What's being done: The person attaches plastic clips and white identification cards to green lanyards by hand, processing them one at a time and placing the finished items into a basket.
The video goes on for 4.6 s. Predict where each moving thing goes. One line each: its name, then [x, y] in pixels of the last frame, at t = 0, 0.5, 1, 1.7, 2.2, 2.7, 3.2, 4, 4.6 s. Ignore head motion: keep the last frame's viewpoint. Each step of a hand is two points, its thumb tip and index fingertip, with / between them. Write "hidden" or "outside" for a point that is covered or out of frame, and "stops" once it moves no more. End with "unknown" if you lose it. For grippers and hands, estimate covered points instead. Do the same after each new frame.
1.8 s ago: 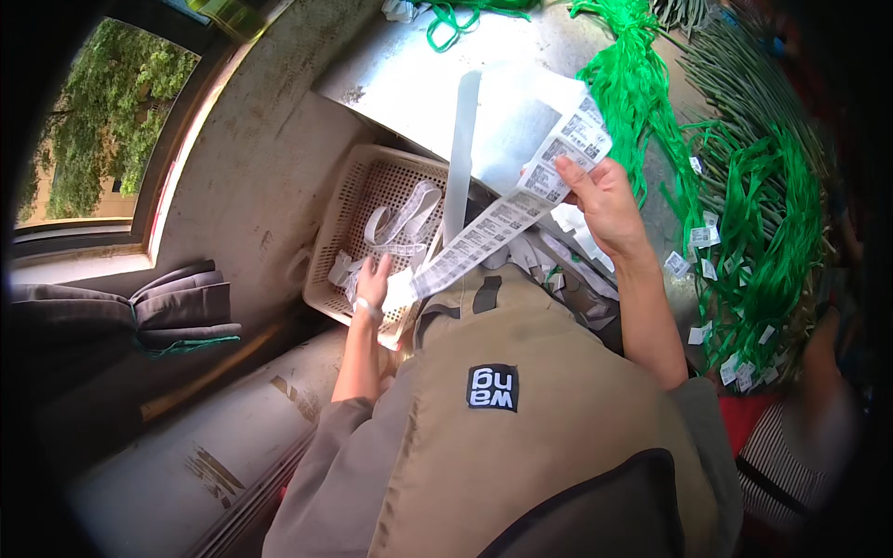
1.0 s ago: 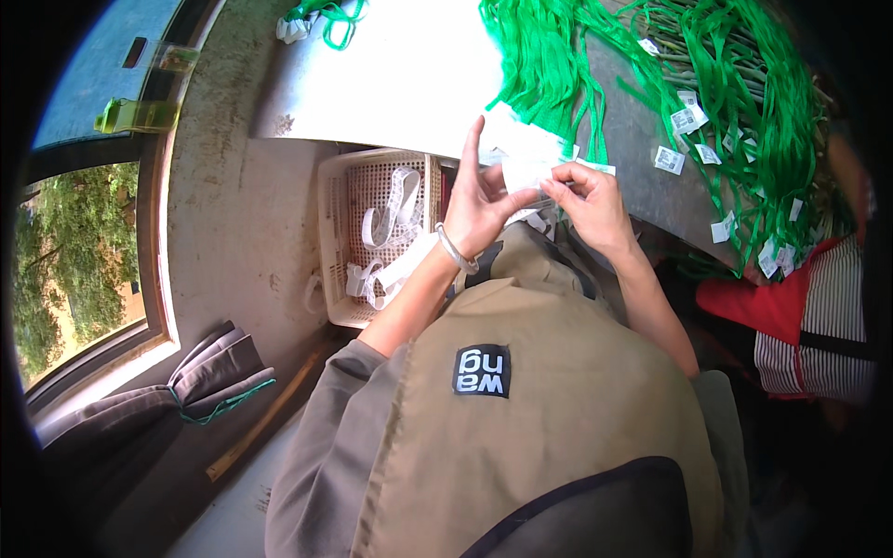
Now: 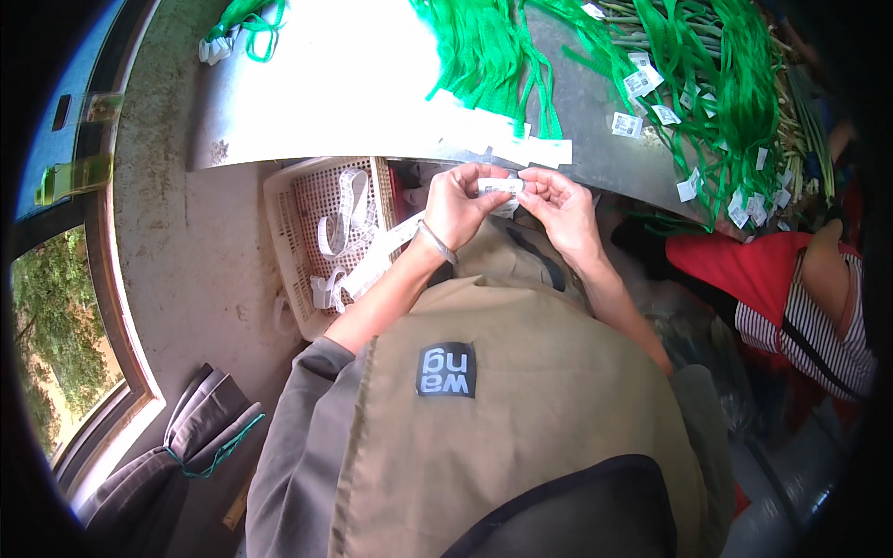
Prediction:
long white strip of printed labels: [498, 199] [501, 192] [495, 182] [506, 179] [498, 177] [497, 182] [474, 168] [484, 174] [485, 172]
white printed label: [500, 186] [503, 180] [573, 145] [635, 108] [635, 108] [635, 108] [635, 108] [635, 108] hidden
white printed label: hidden hidden hidden [511, 190] [592, 141] [623, 136] [623, 136] [623, 136] hidden
white printed label: hidden hidden hidden hidden hidden [499, 193] [527, 142] hidden hidden
white printed label: hidden hidden hidden hidden hidden hidden hidden [490, 183] [600, 98]
left hand: [509, 195]/[505, 177] [510, 192]/[504, 177] [494, 173]/[499, 170] [495, 154]/[511, 155] [491, 172]/[496, 162] [489, 158]/[500, 160] [482, 173]/[476, 154] [471, 150]/[480, 148] [471, 160]/[478, 150]
right hand: [521, 192]/[521, 180] [532, 183]/[530, 178] [582, 137]/[589, 136] [535, 183]/[534, 175] [606, 148]/[614, 133] [524, 188]/[520, 175] [546, 146]/[550, 140] [513, 179]/[512, 172] [617, 131]/[635, 85]

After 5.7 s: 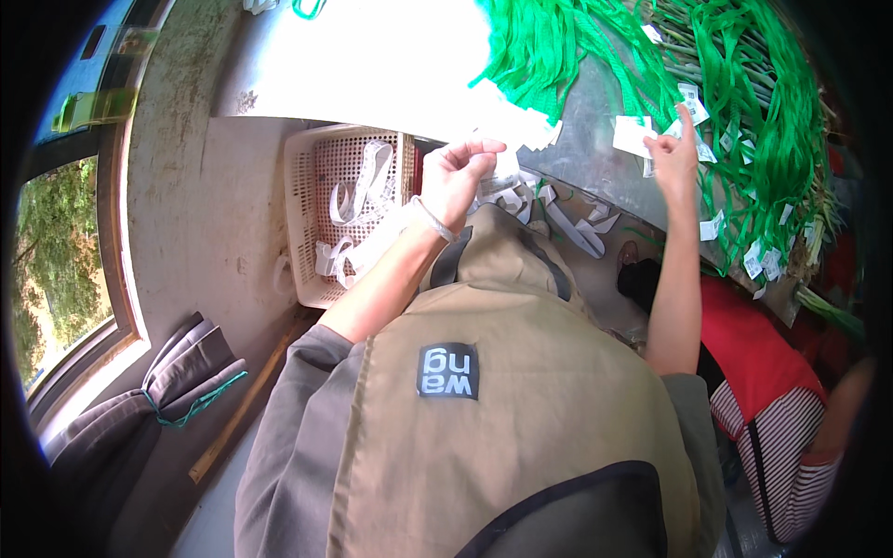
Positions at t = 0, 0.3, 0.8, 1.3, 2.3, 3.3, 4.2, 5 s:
long white strip of printed labels: [502, 167] [508, 173] [486, 162] [517, 168] [501, 171] [507, 182] [491, 165] [487, 176]
white printed label: hidden [508, 180] [533, 158] [662, 138] [654, 136] hidden hidden hidden
white printed label: hidden hidden hidden hidden hidden hidden [491, 176] [546, 136]
left hand: [491, 160]/[500, 149] [499, 147]/[515, 147] [473, 137]/[482, 142] [503, 158]/[514, 151] [485, 144]/[502, 147] [500, 155]/[515, 154] [486, 139]/[500, 139] [497, 191]/[501, 165]
right hand: [643, 136]/[666, 108] [540, 177]/[537, 157] [549, 161]/[546, 154] [663, 143]/[680, 111] [527, 180]/[529, 172] [567, 165]/[569, 134] [510, 177]/[512, 165] [561, 142]/[564, 138]

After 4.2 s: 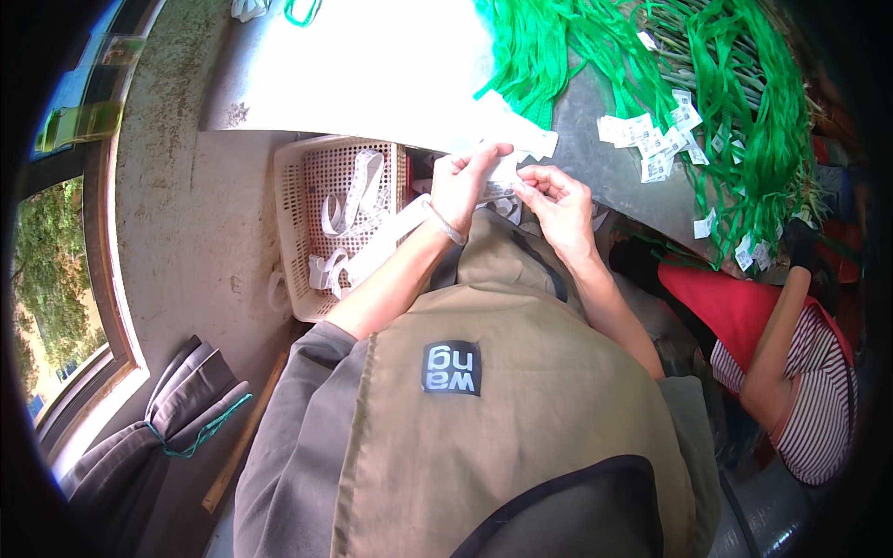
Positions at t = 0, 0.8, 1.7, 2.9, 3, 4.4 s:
long white strip of printed labels: [500, 177] [492, 187] [556, 191] [504, 182] [505, 181] [480, 167]
white printed label: [500, 188] [547, 145] hidden hidden hidden hidden
left hand: [494, 151]/[507, 151] [503, 201]/[505, 175] [464, 87]/[471, 67] [496, 153]/[507, 159] [489, 149]/[499, 157] [464, 148]/[473, 152]
right hand: [518, 189]/[519, 176] [562, 150]/[565, 146] [616, 292]/[606, 271] [537, 194]/[536, 189] [541, 192]/[540, 188] [548, 173]/[544, 168]

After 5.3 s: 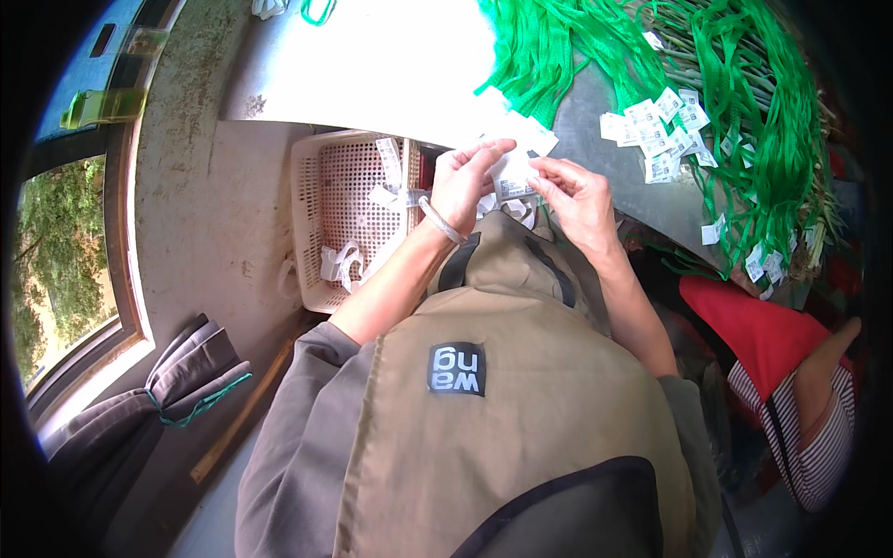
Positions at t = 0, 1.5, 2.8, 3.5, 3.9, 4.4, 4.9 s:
long white strip of printed labels: [512, 174] [502, 165] [472, 155] [516, 172] [501, 160] [483, 160] [503, 167]
white printed label: hidden hidden [547, 125] [611, 124] [611, 124] hidden hidden
white printed label: hidden hidden hidden [515, 186] [503, 180] [573, 145] [608, 124]
left hand: [496, 150]/[510, 147] [489, 163]/[497, 150] [478, 169]/[477, 144] [500, 150]/[511, 145] [487, 137]/[495, 139] [482, 159]/[480, 139] [491, 146]/[502, 141]
right hand: [534, 184]/[531, 166] [601, 149]/[609, 135] [569, 138]/[571, 129] [539, 182]/[536, 169] [535, 180]/[533, 174] [590, 139]/[593, 131] [529, 175]/[526, 164]

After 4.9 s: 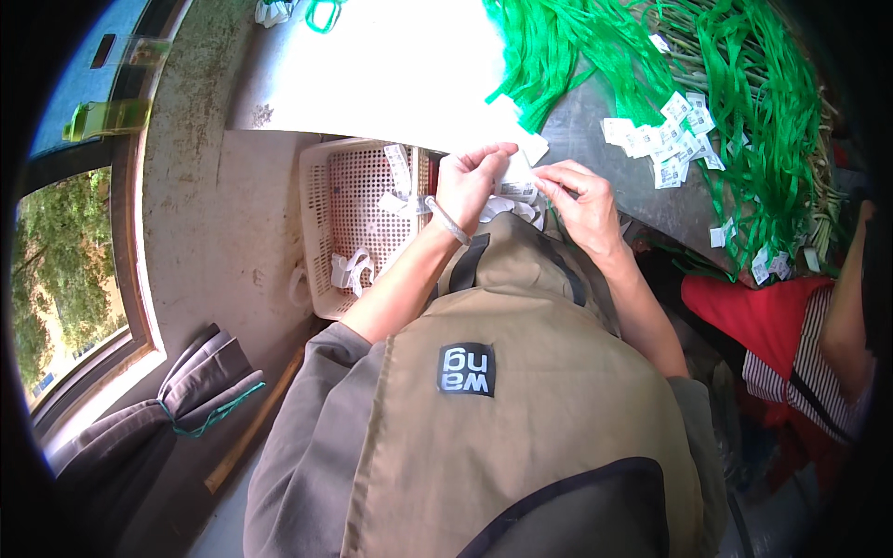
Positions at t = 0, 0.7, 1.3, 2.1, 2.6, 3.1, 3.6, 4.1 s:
long white strip of printed labels: [516, 177] [468, 167] [513, 180] [534, 179] [514, 176] [476, 165] [508, 175] [499, 172]
white printed label: [518, 190] [519, 147] [594, 136] [608, 145] [608, 145] [608, 145] hidden hidden
white printed label: hidden hidden hidden hidden [514, 191] [526, 149] hidden hidden
left hand: [504, 156]/[515, 151] [474, 171]/[464, 146] [499, 165]/[512, 161] [523, 158]/[533, 152] [505, 155]/[516, 152] [476, 160]/[468, 143] [495, 162]/[507, 159] [495, 154]/[507, 153]
right hand: [542, 185]/[539, 174] [542, 147]/[537, 145] [608, 134]/[612, 130] [560, 191]/[557, 171] [542, 194]/[540, 183] [540, 158]/[537, 153] [564, 181]/[562, 149] [524, 188]/[523, 176]

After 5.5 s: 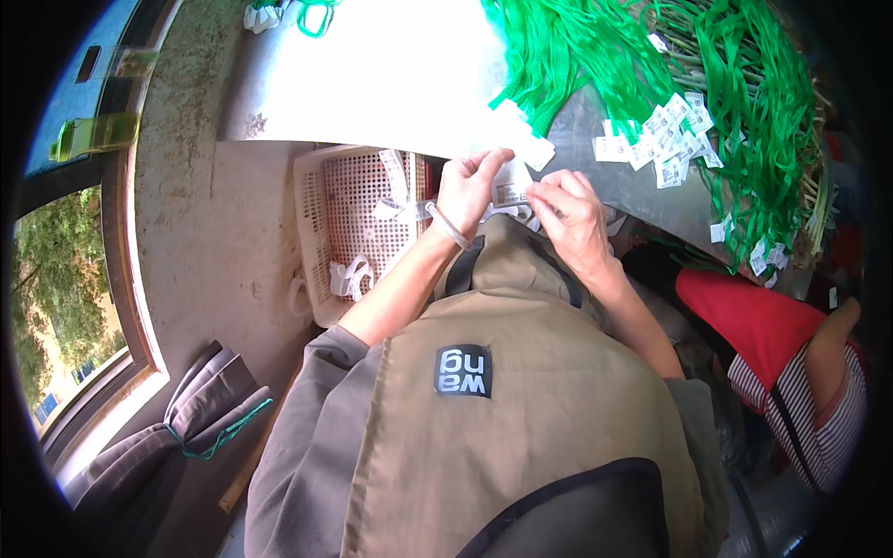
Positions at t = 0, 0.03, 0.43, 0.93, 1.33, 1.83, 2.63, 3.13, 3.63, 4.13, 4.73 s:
long white strip of printed labels: [511, 183] [508, 180] [479, 168] [527, 179] [507, 178] [486, 172] [514, 187] [480, 168] [514, 182] [509, 179] [486, 166]
white printed label: [511, 194] [508, 195] [534, 148] [610, 159] [610, 159] hidden hidden hidden hidden hidden hidden
white printed label: hidden hidden hidden hidden [509, 199] [562, 141] hidden hidden hidden hidden hidden
white printed label: hidden hidden hidden hidden hidden hidden [518, 201] [536, 152] hidden hidden hidden
white printed label: hidden hidden hidden hidden hidden hidden hidden hidden hidden [510, 191] [565, 138]
left hand: [499, 155]/[511, 155] [493, 153]/[506, 154] [483, 170]/[482, 153] [512, 160]/[525, 159] [491, 155]/[499, 157] [487, 176]/[486, 157] [503, 159]/[512, 159] [482, 172]/[474, 152] [500, 163]/[511, 158] [498, 154]/[508, 151] [492, 174]/[489, 148]
right hand: [540, 193]/[537, 186] [538, 193]/[536, 188] [557, 155]/[553, 147] [562, 190]/[562, 168] [536, 202]/[535, 197] [583, 155]/[580, 148] [546, 198]/[543, 189] [559, 159]/[556, 153] [631, 136]/[632, 107] [534, 197]/[533, 190] [582, 139]/[582, 133]

